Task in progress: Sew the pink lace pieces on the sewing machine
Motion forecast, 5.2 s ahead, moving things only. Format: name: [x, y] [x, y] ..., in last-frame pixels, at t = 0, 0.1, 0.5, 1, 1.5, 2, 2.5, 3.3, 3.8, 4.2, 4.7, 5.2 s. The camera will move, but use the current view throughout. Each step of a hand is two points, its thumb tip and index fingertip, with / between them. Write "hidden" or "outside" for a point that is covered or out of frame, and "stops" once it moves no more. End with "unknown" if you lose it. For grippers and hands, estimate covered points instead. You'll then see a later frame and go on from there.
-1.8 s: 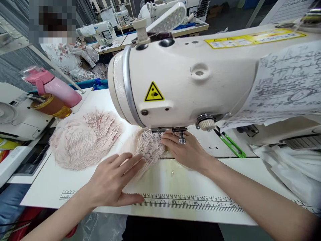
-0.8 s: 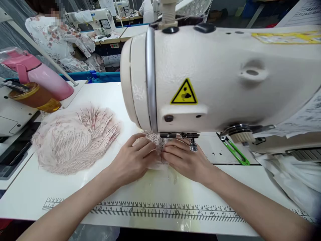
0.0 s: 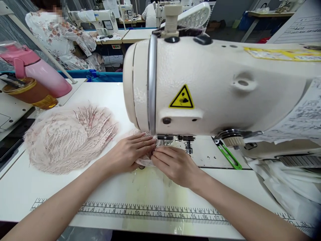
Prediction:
pink lace piece: [148, 151] [148, 151] [149, 150] [150, 150] [152, 149] [153, 148] [148, 145] [147, 141] [148, 138] [145, 135] stops
left hand: [140, 155]/[158, 147] [140, 155]/[157, 146] [141, 154]/[157, 143] [148, 157]/[157, 142] [153, 157]/[158, 141] [154, 156]/[160, 141] [144, 154]/[155, 146] [147, 153]/[155, 141] [151, 155]/[157, 144] [153, 153]/[157, 142] [150, 152]/[157, 146] [146, 149]/[153, 145]
right hand: [158, 156]/[153, 159] [157, 156]/[153, 159] [159, 153]/[154, 157] [167, 149]/[159, 154] [173, 148]/[161, 149] [173, 146]/[163, 144] [166, 147]/[158, 149] [166, 147]/[159, 151] [168, 147]/[163, 144] [167, 147]/[163, 144] [172, 146]/[163, 143] [165, 146]/[159, 149]

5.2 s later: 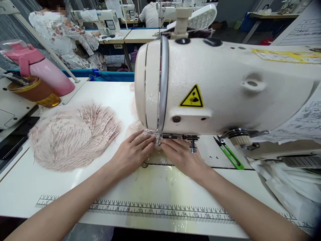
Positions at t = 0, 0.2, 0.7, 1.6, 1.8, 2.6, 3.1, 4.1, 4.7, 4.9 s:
pink lace piece: [146, 133] [148, 138] [148, 140] [149, 144] [149, 144] [149, 144] [149, 143] [145, 136] [143, 133] [142, 132]
left hand: [149, 148]/[156, 145] [149, 151]/[153, 145] [150, 153]/[148, 159] [152, 162]/[162, 142] [151, 161]/[162, 143] [150, 159]/[161, 142] [155, 160]/[162, 142] [155, 157]/[164, 143] [152, 151]/[156, 148] [152, 149]/[155, 146]
right hand: [168, 146]/[162, 148] [165, 149]/[160, 150] [156, 161]/[157, 164] [161, 160]/[156, 165] [161, 160]/[156, 165] [159, 161]/[157, 166] [164, 157]/[159, 161] [171, 148]/[166, 153] [170, 150]/[159, 154] [167, 150]/[159, 153]

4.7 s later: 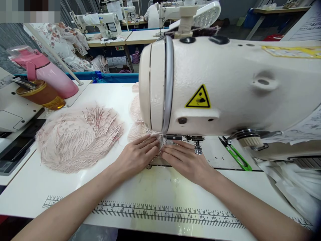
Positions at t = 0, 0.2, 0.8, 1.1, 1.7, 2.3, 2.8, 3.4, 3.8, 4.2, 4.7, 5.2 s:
pink lace piece: [146, 134] [145, 133] [142, 131] [142, 131] [141, 130] [141, 130] [140, 130] [140, 129] [142, 127] [141, 131] stops
pink lace piece: [80, 138] [80, 138] [80, 138] [80, 138] [80, 138] [80, 138] [80, 138] [80, 138] [80, 138] [82, 138] outside [133, 218]
left hand: [156, 152]/[159, 149] [155, 150]/[159, 147] [155, 150]/[161, 142] [156, 150]/[164, 143] [158, 150]/[164, 140] [157, 151]/[164, 140] [157, 151]/[163, 140] [157, 150]/[162, 138] [149, 144]/[154, 136] [89, 125]/[77, 131] outside [147, 151]/[140, 152]
right hand: [174, 151]/[163, 155] [171, 151]/[163, 155] [181, 147]/[166, 148] [183, 149]/[168, 145] [170, 143]/[165, 136] [168, 149]/[165, 145] [167, 150]/[164, 142] [168, 148]/[165, 138] [174, 143]/[172, 141] [176, 146]/[169, 142] [182, 145]/[172, 145] [176, 142]/[172, 140]

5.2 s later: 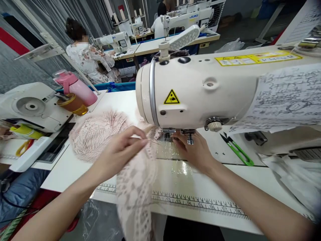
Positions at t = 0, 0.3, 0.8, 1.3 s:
pink lace piece: [136, 184] [159, 166] [157, 167] [157, 164]
left hand: [147, 140]/[143, 142] [163, 142]/[161, 139] [166, 155]/[171, 142] [165, 153]/[169, 139]
right hand: [176, 137]/[173, 136] [182, 137]/[175, 137] [182, 145]/[169, 138] [178, 144]/[166, 137]

